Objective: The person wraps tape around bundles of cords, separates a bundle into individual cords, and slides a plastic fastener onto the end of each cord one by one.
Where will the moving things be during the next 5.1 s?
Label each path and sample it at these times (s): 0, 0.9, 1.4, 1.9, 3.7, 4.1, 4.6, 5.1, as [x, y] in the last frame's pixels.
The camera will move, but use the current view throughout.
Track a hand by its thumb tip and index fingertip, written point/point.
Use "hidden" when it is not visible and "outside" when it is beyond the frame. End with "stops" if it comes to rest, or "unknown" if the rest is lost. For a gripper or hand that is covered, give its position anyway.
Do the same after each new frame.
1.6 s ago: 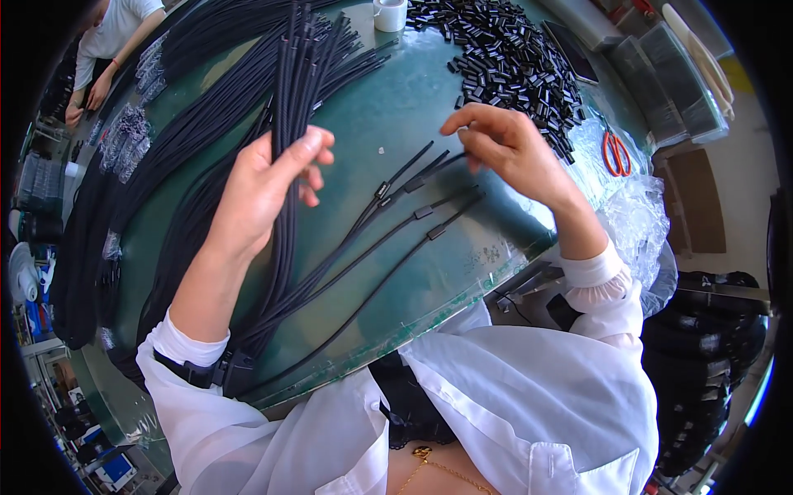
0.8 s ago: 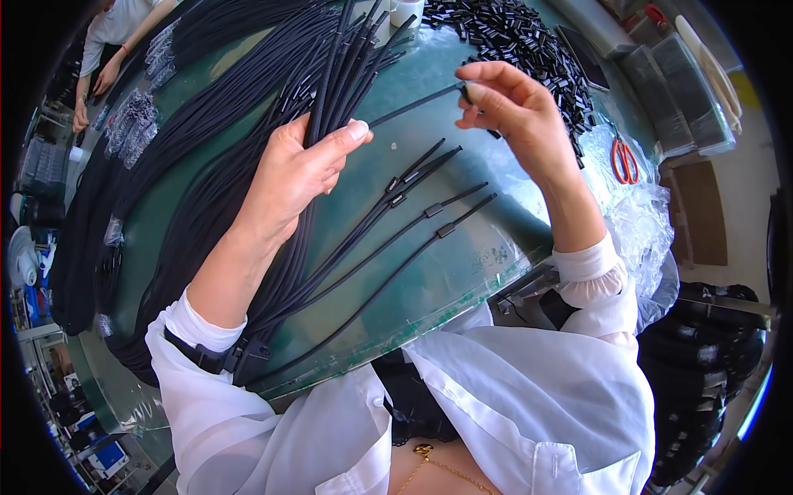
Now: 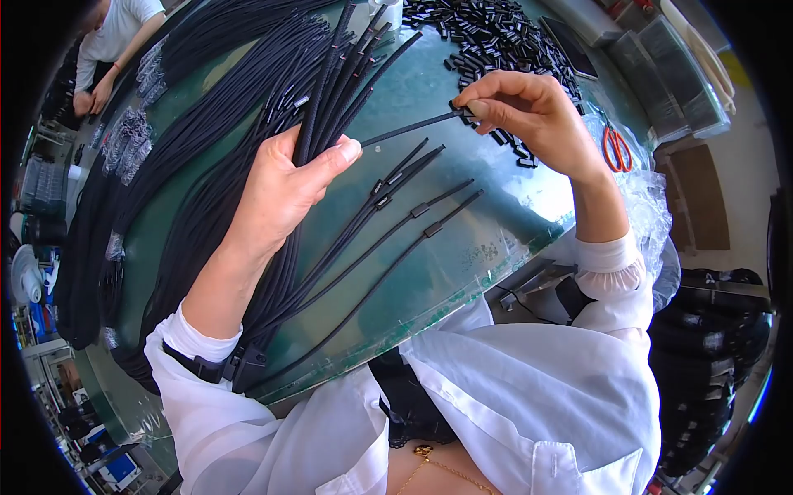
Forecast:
bundle of black cords: [315, 139] [333, 134] [309, 133] [333, 136] [324, 123] stops
left hand: [354, 146]/[346, 156] [367, 137]/[368, 151] [354, 139]/[345, 149] [368, 144]/[365, 167] [363, 122]/[367, 145] [360, 113]/[361, 130] [356, 123]/[355, 135] [362, 127]/[355, 141]
right hand: [475, 108]/[461, 103] [479, 107]/[483, 101] [423, 88]/[418, 92] [376, 149]/[374, 148] [433, 105]/[435, 101] [454, 135]/[456, 131] [436, 60]/[432, 51] [417, 87]/[414, 93]

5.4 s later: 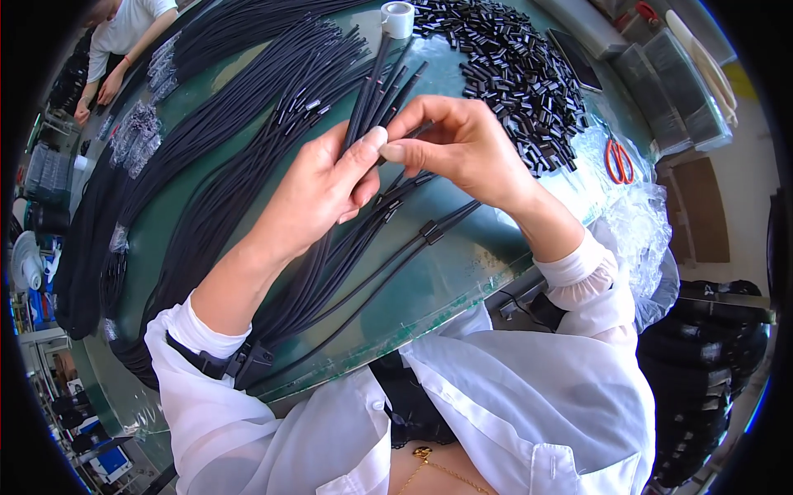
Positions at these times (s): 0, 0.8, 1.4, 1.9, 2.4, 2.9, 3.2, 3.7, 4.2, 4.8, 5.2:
bundle of black cords: [359, 130] [331, 124] [319, 131] [349, 139] [326, 126] [314, 129] [333, 134] [313, 129] [330, 128] [326, 134] [332, 136]
black plastic fastener: hidden hidden hidden hidden hidden [433, 67] [423, 116] [395, 172] [395, 172] hidden hidden
black plastic fastener: hidden hidden hidden hidden hidden hidden hidden hidden hidden [400, 108] [398, 132]
left hand: [386, 140]/[383, 159] [363, 133]/[360, 139] [364, 138]/[351, 148] [382, 148]/[378, 169] [356, 127]/[361, 148] [352, 133]/[352, 147] [372, 143]/[369, 154] [346, 127]/[355, 139] [357, 132]/[363, 151] [362, 137]/[363, 150] [368, 145]/[366, 156]
right hand: [397, 141]/[394, 141] [452, 60]/[459, 58] [444, 94]/[432, 90] [407, 160]/[393, 153] [465, 68]/[472, 65] [449, 60]/[439, 58] [437, 101]/[431, 94] [481, 97]/[475, 96] [473, 70]/[472, 65] [415, 94]/[406, 91] [409, 123]/[402, 117]

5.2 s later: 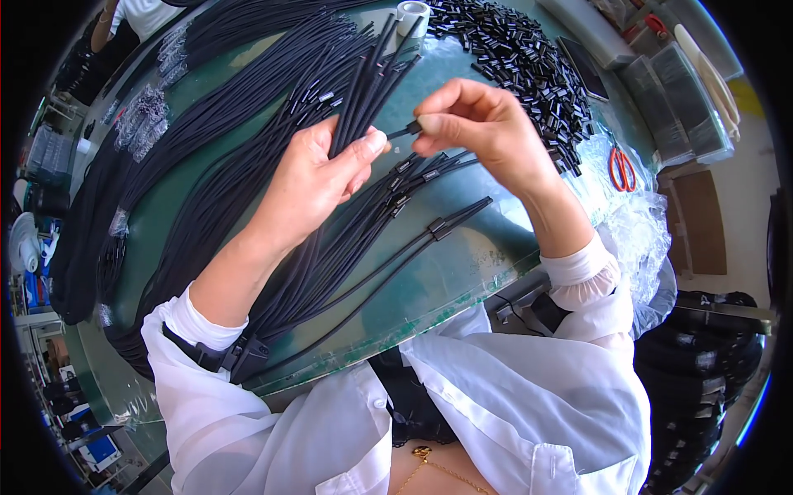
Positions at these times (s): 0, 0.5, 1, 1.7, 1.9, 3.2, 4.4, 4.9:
bundle of black cords: [348, 126] [345, 141] [331, 114] [324, 120] [327, 118] [320, 114] [345, 114] [336, 116]
black plastic fastener: hidden hidden hidden hidden hidden [460, 65] [377, 138] [377, 138]
left hand: [384, 137]/[380, 149] [368, 146]/[365, 163] [365, 116]/[368, 137] [365, 123]/[361, 139] [367, 126]/[366, 139] [357, 118]/[358, 132] [378, 112]/[383, 129] [374, 120]/[378, 135]
right hand: [425, 119]/[418, 112] [424, 139]/[415, 145] [469, 65]/[473, 59] [444, 101]/[438, 93] [446, 105]/[438, 97] [468, 65]/[455, 64] [490, 79]/[484, 69] [436, 68]/[427, 63]

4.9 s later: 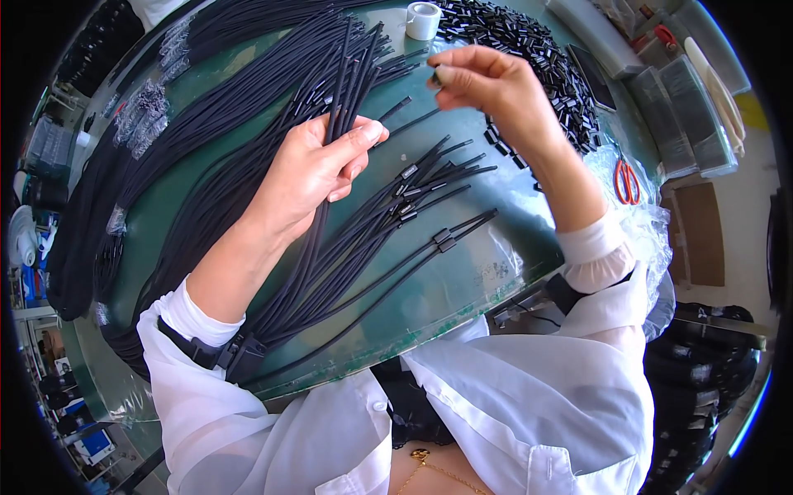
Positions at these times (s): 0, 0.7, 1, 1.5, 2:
bundle of black cords: [338, 121] [343, 131] [355, 138] [333, 147] [329, 110]
black plastic fastener: [435, 82] [426, 118] [409, 140] hidden hidden
left hand: [378, 127]/[381, 143] [384, 139]/[385, 152] [391, 143]/[391, 159] [359, 154]/[356, 174] [361, 114]/[364, 132]
right hand: [445, 74]/[436, 68] [438, 112]/[435, 108] [426, 135]/[422, 131] [447, 143]/[438, 146] [471, 66]/[473, 57]

